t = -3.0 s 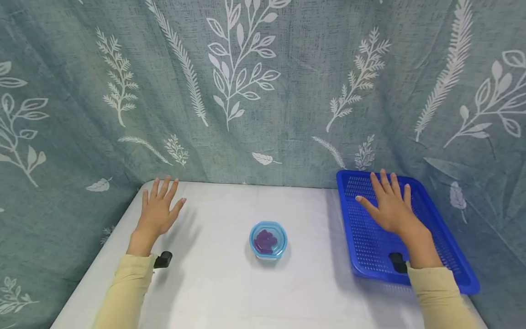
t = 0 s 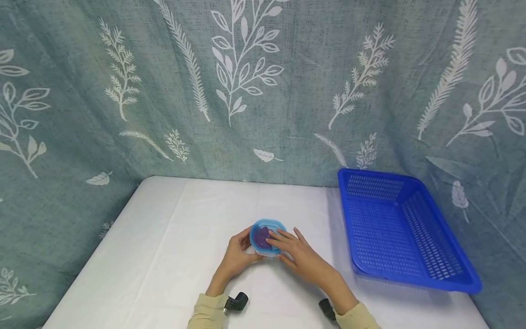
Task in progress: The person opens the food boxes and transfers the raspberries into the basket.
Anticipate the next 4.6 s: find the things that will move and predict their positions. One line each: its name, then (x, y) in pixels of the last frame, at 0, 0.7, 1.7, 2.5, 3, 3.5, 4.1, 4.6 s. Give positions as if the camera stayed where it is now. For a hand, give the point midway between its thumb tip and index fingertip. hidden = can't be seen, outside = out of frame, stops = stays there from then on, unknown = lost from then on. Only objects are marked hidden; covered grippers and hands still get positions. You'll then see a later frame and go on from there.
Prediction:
translucent blue plastic lid: (268, 236) (268, 233) (269, 222) (278, 200) (280, 199) (276, 199) (272, 198) (271, 199)
right hand: (278, 245) (279, 240) (281, 222) (287, 202) (290, 196) (291, 196) (287, 193) (290, 190)

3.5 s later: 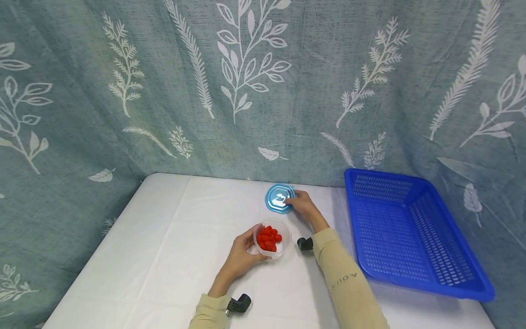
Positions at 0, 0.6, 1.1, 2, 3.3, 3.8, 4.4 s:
right hand: (296, 195) (292, 192) (294, 190) (284, 194) (276, 239) stops

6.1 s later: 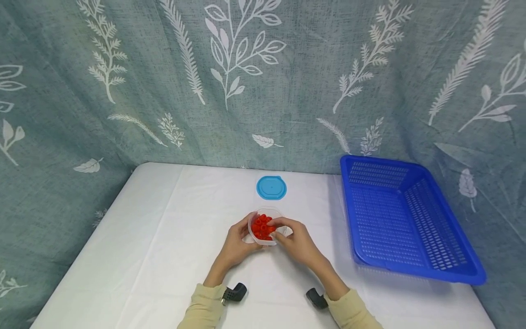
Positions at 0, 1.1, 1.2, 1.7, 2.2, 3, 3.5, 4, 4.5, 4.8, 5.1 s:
red raspberry: (270, 229) (315, 212) (328, 199) (362, 165) (365, 176) (354, 192) (355, 192) (354, 192) hidden hidden hidden
right hand: (276, 227) (319, 212) (333, 202) (366, 167) (367, 176) (356, 192) (356, 191) (356, 191) (361, 177) (360, 154) (340, 146)

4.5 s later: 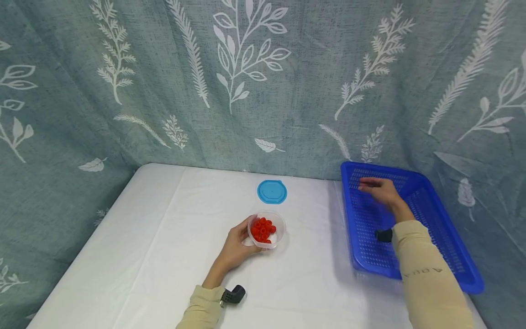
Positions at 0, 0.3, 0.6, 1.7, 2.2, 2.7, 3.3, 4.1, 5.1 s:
right hand: (362, 183) (361, 160) (342, 152) (274, 222) (275, 222) (274, 224) (274, 226) (271, 231) (271, 231)

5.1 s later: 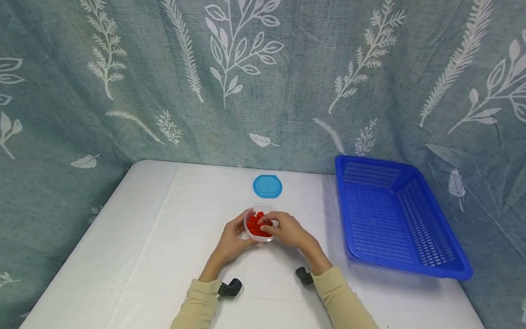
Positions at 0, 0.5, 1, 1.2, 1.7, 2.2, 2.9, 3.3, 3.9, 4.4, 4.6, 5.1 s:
red raspberry: hidden hidden hidden hidden (271, 223) (272, 227) (310, 202) (348, 170) (367, 156) (361, 178) (357, 191) (355, 192)
right hand: (267, 225) (267, 224) (268, 224) (270, 224) (274, 223) (277, 226) (313, 203) (350, 171) (368, 157) (363, 179) (360, 191) (356, 194)

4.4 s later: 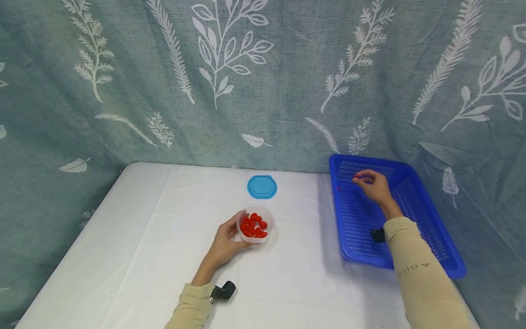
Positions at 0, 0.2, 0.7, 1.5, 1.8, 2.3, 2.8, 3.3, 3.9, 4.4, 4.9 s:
red raspberry: (355, 177) (351, 190) (349, 192) stops
right hand: (357, 178) (354, 190) (350, 193) (355, 181) (353, 165) (324, 182) (280, 207) (264, 217) (262, 219) (260, 221) (257, 221)

